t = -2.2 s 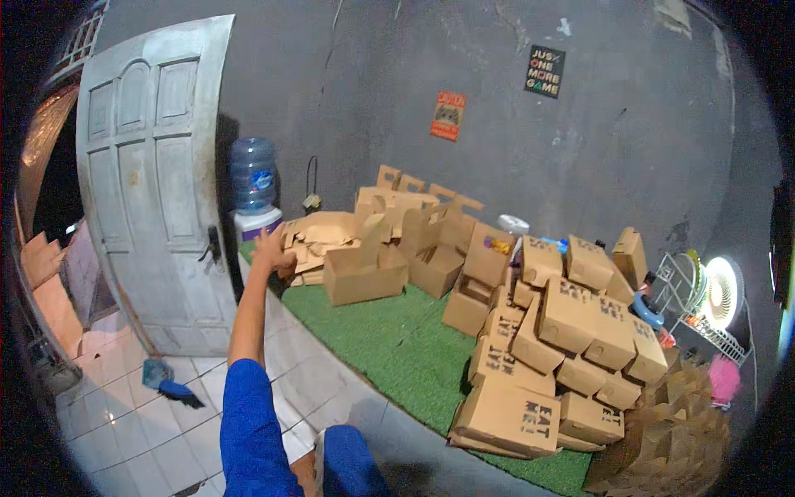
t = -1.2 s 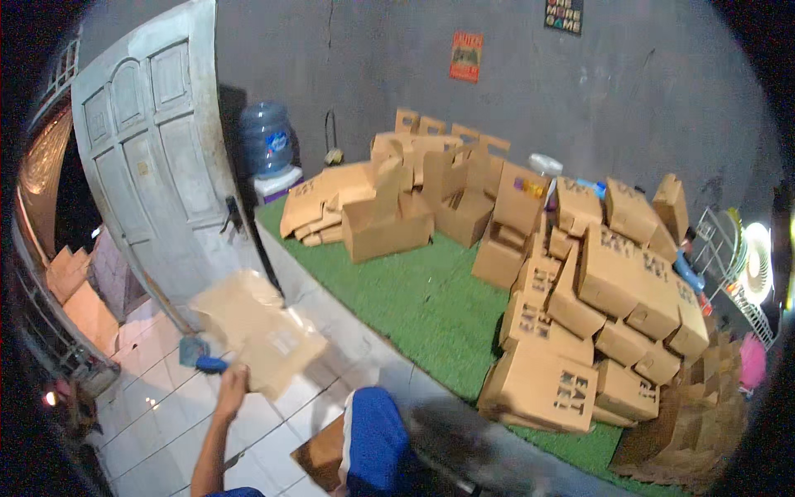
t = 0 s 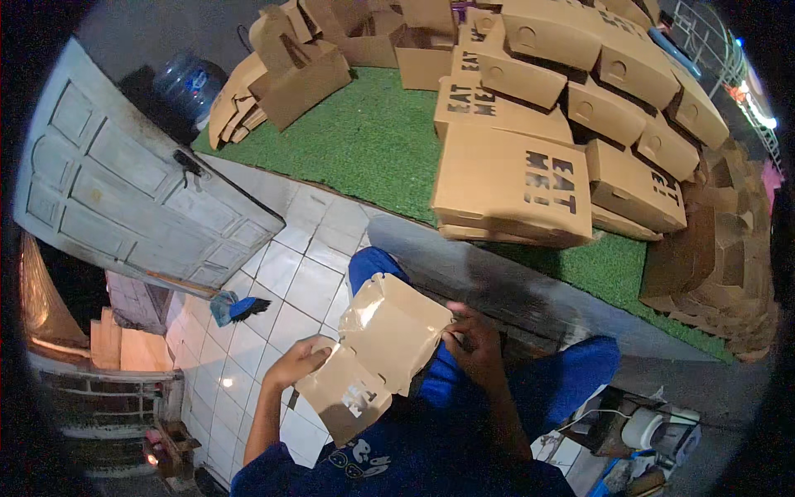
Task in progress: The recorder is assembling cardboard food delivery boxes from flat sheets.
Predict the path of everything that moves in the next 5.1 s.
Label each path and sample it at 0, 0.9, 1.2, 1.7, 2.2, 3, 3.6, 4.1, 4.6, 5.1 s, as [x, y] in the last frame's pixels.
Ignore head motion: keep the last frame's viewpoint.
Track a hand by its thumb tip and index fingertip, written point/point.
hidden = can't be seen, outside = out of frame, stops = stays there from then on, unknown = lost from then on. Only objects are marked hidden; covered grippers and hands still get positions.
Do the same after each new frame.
brown cardboard "EAT ME!" food box: [373, 354] [388, 379] [396, 369] [396, 346] [401, 332] [402, 331] [417, 325] [423, 322] [425, 334] [415, 324]
left hand: [331, 353]/[336, 350] [411, 341]/[423, 315] [415, 345]/[424, 317] [408, 319]/[409, 289] [405, 310]/[405, 295] [415, 329]/[413, 308] [424, 332]/[423, 307] [430, 341]/[431, 321] [438, 358]/[438, 328] [424, 384]/[436, 376]
right hand: [446, 336]/[450, 329] [443, 335]/[443, 325] [443, 331]/[446, 323] [428, 332]/[430, 302] [423, 346]/[423, 338] [433, 341]/[441, 330] [444, 337]/[451, 327] [445, 343]/[452, 334] [448, 345]/[465, 317] [475, 304]/[469, 279]

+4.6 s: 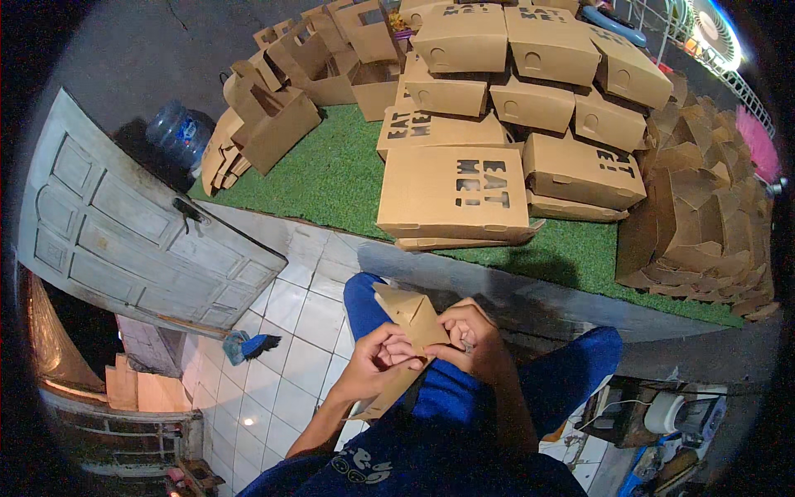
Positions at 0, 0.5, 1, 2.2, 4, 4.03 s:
brown cardboard "EAT ME!" food box: [404, 342] [397, 335] [388, 330] [383, 326] [394, 342] [394, 342]
left hand: [418, 364]/[416, 335] [412, 390]/[422, 382] [381, 390]/[400, 378] [397, 363]/[400, 353] [416, 370]/[413, 344] [415, 369]/[413, 343]
right hand: [429, 351]/[440, 322] [452, 311]/[445, 288] [433, 331]/[436, 316] [409, 374]/[411, 366] [424, 343]/[421, 334] [425, 343]/[421, 335]

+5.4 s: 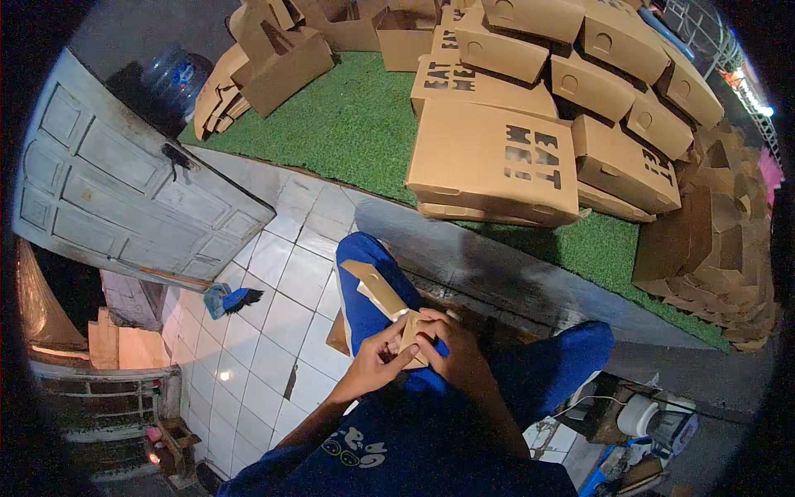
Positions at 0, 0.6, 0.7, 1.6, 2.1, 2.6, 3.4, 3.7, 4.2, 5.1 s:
brown cardboard "EAT ME!" food box: [394, 311] [392, 319] [392, 317] [407, 313] [436, 322] [465, 341] [457, 345] [454, 345] [446, 323] [431, 325]
left hand: [413, 350]/[408, 317] [410, 345]/[407, 320] [411, 342]/[407, 317] [320, 313]/[326, 301] [375, 299]/[372, 311] [411, 307]/[405, 311] [380, 287]/[393, 244] [386, 290]/[352, 232] [444, 313]/[430, 277] [440, 328]/[418, 300]
right hand: [420, 340]/[424, 326] [413, 381]/[424, 319] [408, 380]/[423, 316] [464, 358]/[487, 302] [551, 335]/[539, 311] [532, 315]/[516, 338] [531, 326]/[540, 317] [522, 331]/[520, 322] [483, 330]/[489, 328] [471, 331]/[483, 333]

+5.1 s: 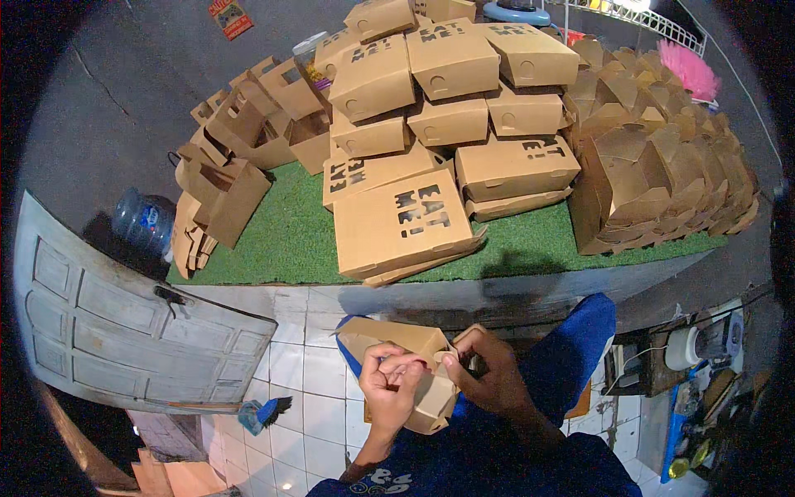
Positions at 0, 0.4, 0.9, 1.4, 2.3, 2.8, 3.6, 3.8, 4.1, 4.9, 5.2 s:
brown cardboard "EAT ME!" food box: [412, 367] [417, 368] [397, 353] [405, 351] [440, 369] [428, 367] [422, 360] [424, 359] [427, 358] hidden hidden
left hand: [423, 366]/[397, 352] [422, 365]/[408, 361] [426, 361]/[419, 352] [417, 360]/[415, 353] [405, 396]/[386, 388] [362, 359]/[367, 352] [396, 366]/[394, 367] [400, 369]/[397, 369] [407, 372]/[398, 370] [414, 356]/[411, 351] [412, 344]/[411, 335]
right hand: [445, 359]/[457, 356] [442, 360]/[454, 357] [437, 369]/[451, 347] [431, 369]/[434, 349] [484, 330]/[496, 324] [481, 322]/[490, 318] [424, 360]/[424, 352] [427, 360]/[423, 350] [421, 371]/[422, 364] [433, 328]/[437, 319] [434, 312]/[439, 303]

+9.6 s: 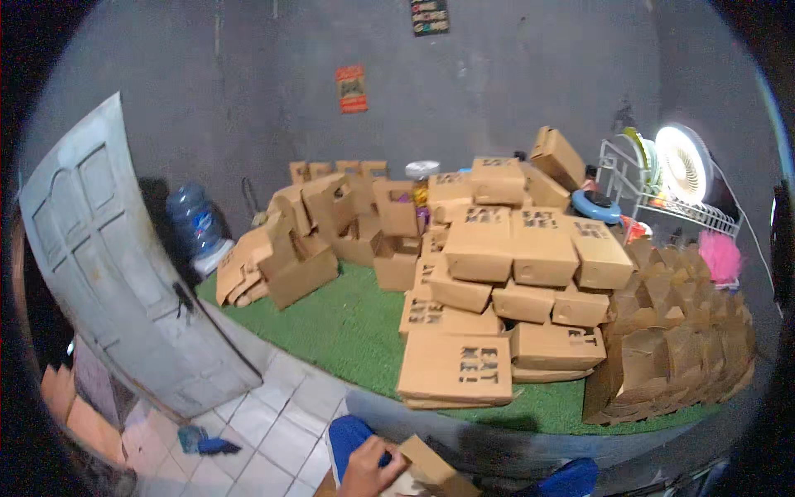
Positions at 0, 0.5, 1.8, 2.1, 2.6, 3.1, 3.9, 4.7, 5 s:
brown cardboard "EAT ME!" food box: [429, 472] [420, 486] [483, 428] [494, 425] [506, 427] [474, 436] [451, 447] [628, 240] [613, 199]
left hand: [401, 454]/[394, 451] [392, 450]/[390, 440] [386, 466]/[402, 419] [428, 470]/[417, 413] [454, 471]/[425, 405] [454, 446]/[426, 395] [420, 476]/[435, 440] [451, 488]/[462, 457] [443, 493]/[460, 464]
right hand: [451, 479]/[473, 449] outside/[475, 473] outside/[549, 477] outside/[554, 481] [530, 473]/[577, 457] outside/[502, 496] outside/[476, 476] [639, 325]/[666, 258] [619, 248]/[643, 203]

